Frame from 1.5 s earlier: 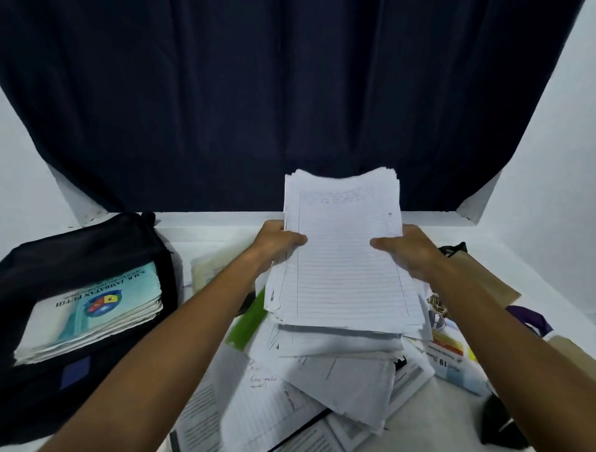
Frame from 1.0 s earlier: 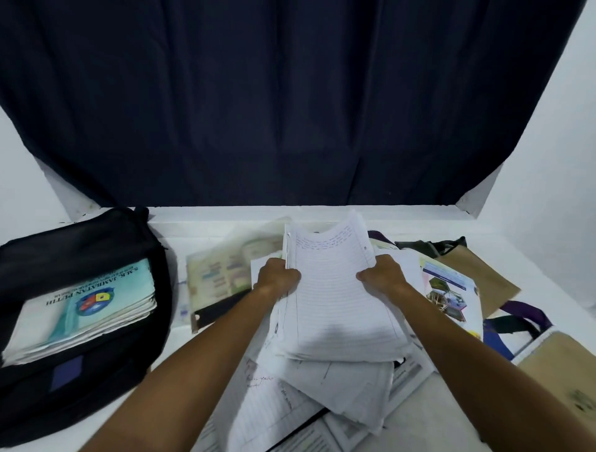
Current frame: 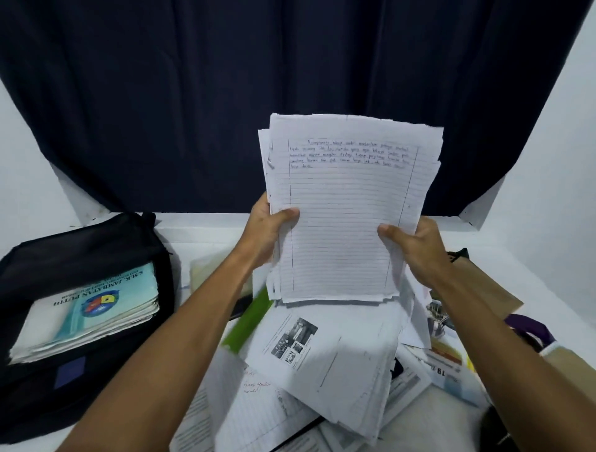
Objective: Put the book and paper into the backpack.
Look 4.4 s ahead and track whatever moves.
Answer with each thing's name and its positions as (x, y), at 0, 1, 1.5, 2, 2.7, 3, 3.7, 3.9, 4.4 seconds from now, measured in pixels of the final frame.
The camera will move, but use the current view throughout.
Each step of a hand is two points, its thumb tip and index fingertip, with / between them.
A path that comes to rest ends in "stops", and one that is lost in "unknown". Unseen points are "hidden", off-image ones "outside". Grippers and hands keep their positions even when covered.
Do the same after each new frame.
stack of large lined sheets: (346, 210) (346, 236) (335, 310) (327, 323) (318, 320) (326, 320) (325, 330) stops
green folder with clear cover: (250, 322) (250, 322) (250, 322) (250, 322) (250, 322) (250, 322) (250, 322) (250, 322) (196, 275)
left hand: (299, 210)/(298, 190) (301, 278)/(303, 264) (298, 304)/(288, 287) (289, 322)/(278, 302) (295, 323)/(294, 273) (300, 314)/(287, 266) (285, 297)/(276, 283) (226, 286)/(211, 275) (209, 267)/(200, 280)
right hand: (381, 226)/(379, 216) (374, 261)/(370, 253) (383, 301)/(381, 295) (373, 326)/(390, 340) (349, 326)/(367, 286) (358, 326)/(395, 285) (358, 337)/(387, 324) (369, 322)/(392, 329) (381, 309)/(396, 319)

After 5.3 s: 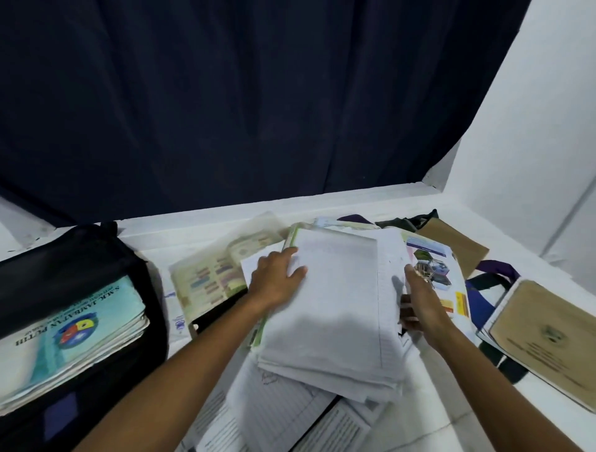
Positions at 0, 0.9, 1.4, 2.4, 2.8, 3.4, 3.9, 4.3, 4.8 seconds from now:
stack of large lined sheets: (333, 303) (339, 312) (333, 282) (194, 346) (192, 349) (202, 346) (196, 343) (200, 343) (199, 318)
green folder with clear cover: (321, 300) (329, 306) (333, 283) outside outside outside outside outside (45, 449)
left hand: (303, 267)/(296, 250) (301, 297)/(302, 258) (290, 275)/(273, 223) (138, 360)/(94, 290) (144, 366)/(82, 294) (154, 365)/(47, 307) (154, 357)/(59, 302) (161, 361)/(61, 305) (159, 335)/(32, 279)
right hand: (407, 266)/(399, 273) (367, 305)/(394, 268) (365, 275)/(395, 219) (252, 323)/(234, 298) (255, 321)/(233, 303) (259, 333)/(236, 314) (253, 332)/(250, 277) (249, 340)/(289, 271) (259, 306)/(301, 232)

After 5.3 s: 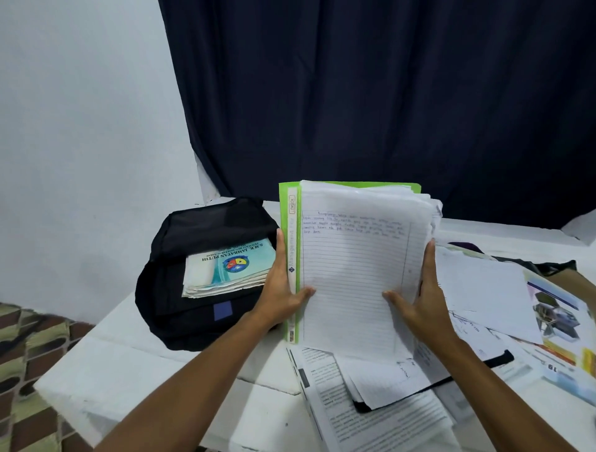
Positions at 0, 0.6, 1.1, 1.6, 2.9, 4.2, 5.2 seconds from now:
stack of large lined sheets: (361, 270) (354, 264) (346, 250) (295, 273) (276, 288) (234, 267) (220, 262)
green folder with clear cover: (352, 266) (347, 262) (339, 247) (293, 267) (279, 285) (240, 272) (223, 268)
bundle of small folded papers: (484, 294) (484, 294) (484, 294) (484, 294) (484, 294) (484, 294) (426, 293)
black backpack: (207, 275) (207, 275) (207, 275) (207, 275) (211, 278) (211, 270) (283, 252)
left hand: (319, 284)/(278, 225) (315, 243)/(272, 208) (325, 277)/(291, 258) (271, 264)/(253, 226) (209, 239)/(205, 222) (226, 225)/(224, 213) (409, 273)/(381, 257)
right hand: (382, 289)/(429, 239) (387, 261)/(373, 241) (365, 233)/(404, 185) (399, 206)/(394, 194) (317, 273)/(312, 260) (233, 245)/(250, 253) (501, 281)/(511, 270)

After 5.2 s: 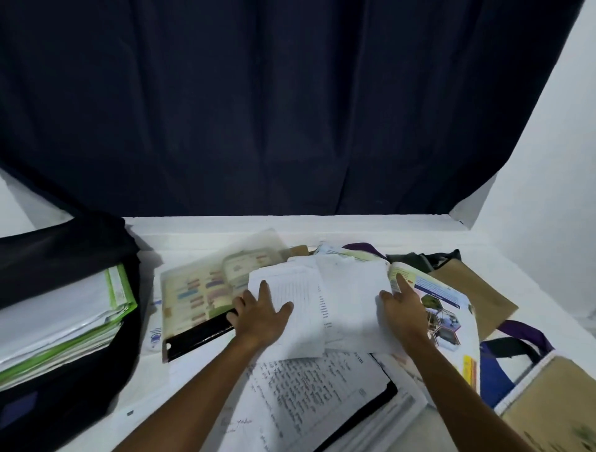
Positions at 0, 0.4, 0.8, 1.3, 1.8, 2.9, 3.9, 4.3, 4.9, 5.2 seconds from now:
bundle of small folded papers: (326, 306) (334, 306) (347, 302) (338, 283) (283, 279) (293, 266) (289, 324) (266, 359) (251, 343) (252, 303)
black folder with clear cover: (289, 377) (289, 377) (289, 377) (289, 377) (289, 377) (289, 377) (289, 377) (261, 396) (256, 395) (252, 368)
left hand: (291, 299)/(263, 280) (322, 289)/(296, 267) (331, 292)/(314, 261) (323, 276)/(287, 224) (266, 292)/(264, 284) (271, 298)/(275, 275) (212, 316)/(219, 288) (208, 316)/(217, 302) (209, 289)/(208, 301) (204, 274)/(208, 279)
right hand: (385, 294)/(396, 276) (372, 287)/(386, 271) (363, 296)/(359, 278) (363, 283)/(365, 249) (307, 299)/(294, 284) (323, 290)/(309, 274) (298, 347)/(304, 305) (271, 386)/(281, 341) (260, 369)/(272, 332) (246, 324)/(273, 300)

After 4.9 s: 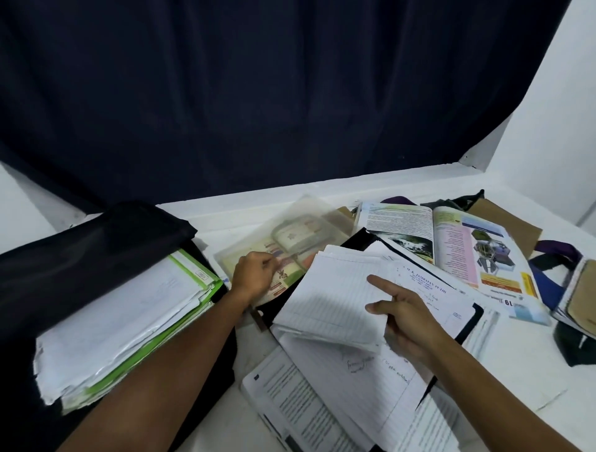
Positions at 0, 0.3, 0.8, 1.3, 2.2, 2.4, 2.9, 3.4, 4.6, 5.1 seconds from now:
bundle of small folded papers: (337, 298) (325, 263) (299, 236) (292, 235) (290, 245) (292, 236) (360, 281) (374, 330) (370, 239) (359, 266)
black folder with clear cover: (359, 340) (351, 318) (350, 298) (353, 300) (353, 312) (355, 314) (354, 328) (361, 336) (349, 224) (333, 245)
left hand: (280, 258)/(278, 270) (273, 244)/(275, 248) (274, 238)/(274, 245) (275, 248)/(275, 252) (259, 224)/(245, 218) (268, 212)/(255, 192) (411, 342)/(410, 255) (350, 285)/(343, 259) (322, 243)/(292, 177) (320, 295)/(282, 230)
right hand: (371, 313)/(367, 280) (339, 279)/(350, 255) (306, 259)/(334, 228) (302, 261)/(338, 234) (420, 275)/(427, 265) (423, 273)/(434, 265) (442, 273)/(464, 267) (461, 342)/(510, 314) (414, 227)/(422, 189) (394, 281)/(405, 215)

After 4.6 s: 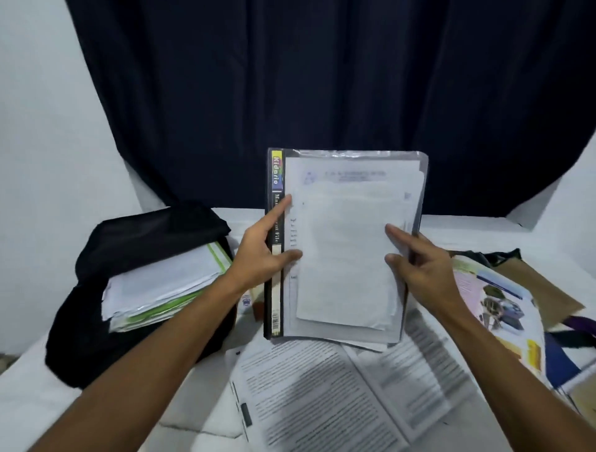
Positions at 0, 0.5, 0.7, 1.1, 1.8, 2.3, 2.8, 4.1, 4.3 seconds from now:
bundle of small folded papers: (346, 259) (340, 282) (342, 281) (341, 284) (347, 271) (319, 266) (291, 282) (177, 283) (170, 275)
black folder with clear cover: (343, 247) (332, 265) (334, 263) (333, 268) (357, 267) (335, 261) (311, 279) (186, 284) (178, 279)
black backpack: (140, 291) (140, 291) (140, 291) (140, 291) (140, 291) (140, 291) (140, 291) (150, 301) (146, 301)
left hand: (302, 252)/(287, 197) (299, 297)/(270, 234) (298, 293)/(274, 228) (300, 298)/(279, 227) (282, 269)/(256, 261) (295, 285)/(259, 262) (243, 293)/(233, 258) (151, 252)/(144, 233) (143, 230)/(139, 223)
right hand: (386, 257)/(387, 223) (368, 303)/(383, 245) (367, 303)/(384, 243) (369, 306)/(382, 247) (369, 284)/(387, 239) (390, 260)/(426, 235) (443, 257)/(393, 258) (224, 298)/(237, 276) (197, 296)/(220, 276)

